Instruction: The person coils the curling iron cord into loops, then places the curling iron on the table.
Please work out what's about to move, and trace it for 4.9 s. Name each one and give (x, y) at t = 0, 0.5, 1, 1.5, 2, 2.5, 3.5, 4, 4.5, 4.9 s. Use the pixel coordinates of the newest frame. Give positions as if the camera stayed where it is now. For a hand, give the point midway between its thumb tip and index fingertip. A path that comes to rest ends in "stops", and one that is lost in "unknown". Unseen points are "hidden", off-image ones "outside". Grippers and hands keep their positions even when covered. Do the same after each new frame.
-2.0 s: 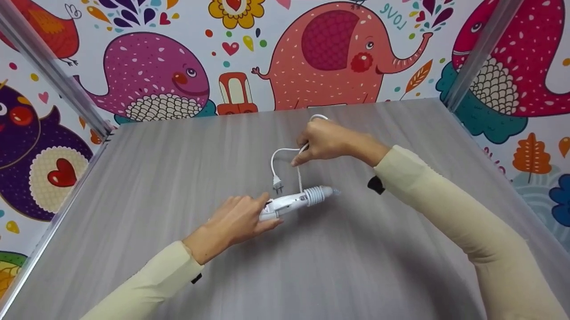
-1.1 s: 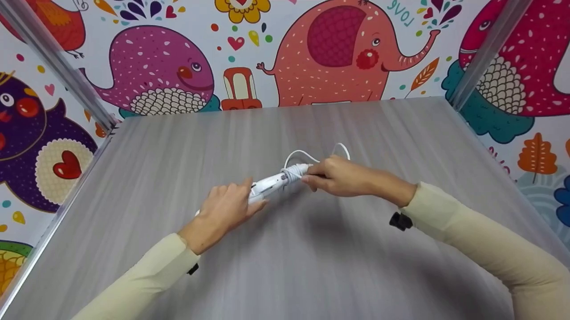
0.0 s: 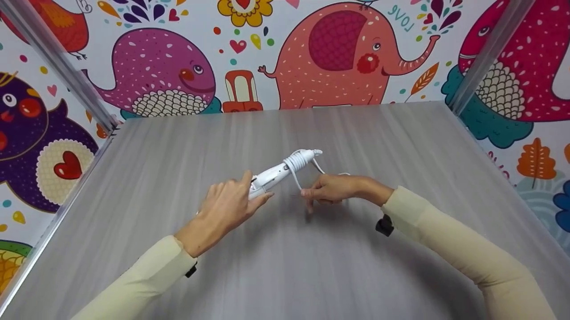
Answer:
white curling iron with cord: (272, 176) (277, 184) (278, 188) (285, 201) (284, 201) (270, 183) (266, 166) (266, 165) (278, 179) (284, 186)
left hand: (261, 194) (265, 202) (265, 208) (271, 216) (272, 216) (262, 196) (256, 186) (258, 187) (266, 199) (272, 207)
right hand: (306, 207) (300, 199) (309, 188) (305, 185) (294, 183) (295, 172) (295, 186) (297, 190) (305, 188) (313, 171)

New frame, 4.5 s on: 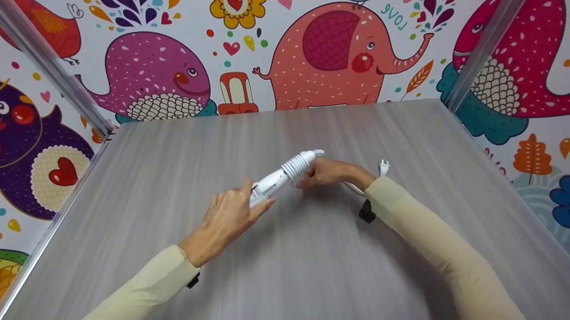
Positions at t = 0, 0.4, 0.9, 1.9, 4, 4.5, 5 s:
white curling iron with cord: (274, 181) (280, 187) (288, 200) (267, 187) (276, 182) (281, 200) (287, 209)
left hand: (262, 201) (268, 209) (275, 214) (258, 201) (263, 202) (266, 218) (272, 226)
right hand: (302, 189) (310, 172) (293, 173) (292, 191) (303, 177) (303, 179) (296, 169)

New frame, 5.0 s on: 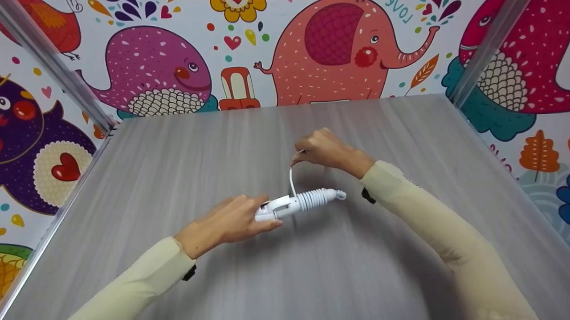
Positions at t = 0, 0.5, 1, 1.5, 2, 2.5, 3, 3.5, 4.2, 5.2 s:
white curling iron with cord: (288, 206) (286, 211) (276, 203) (264, 183) (262, 174) (262, 166) (273, 177) (279, 186) (287, 200) (279, 186)
left hand: (273, 222) (271, 224) (261, 217) (255, 198) (252, 192) (253, 189) (261, 197) (265, 207) (271, 215) (270, 202)
right hand: (298, 165) (293, 165) (293, 168) (299, 171) (298, 194) (298, 201) (294, 195) (299, 184) (291, 178) (299, 196)

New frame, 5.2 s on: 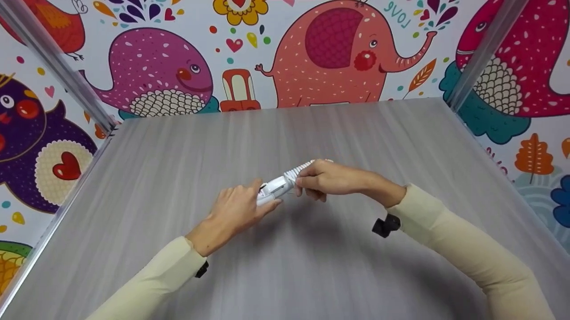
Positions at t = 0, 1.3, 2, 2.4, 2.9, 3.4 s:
white curling iron with cord: (279, 186) (286, 192) (295, 212) (292, 206) (295, 195) (295, 191)
left hand: (270, 201) (274, 210) (282, 226) (281, 218) (285, 208) (285, 202)
right hand: (299, 195) (305, 202) (295, 203) (294, 193) (296, 185) (295, 176)

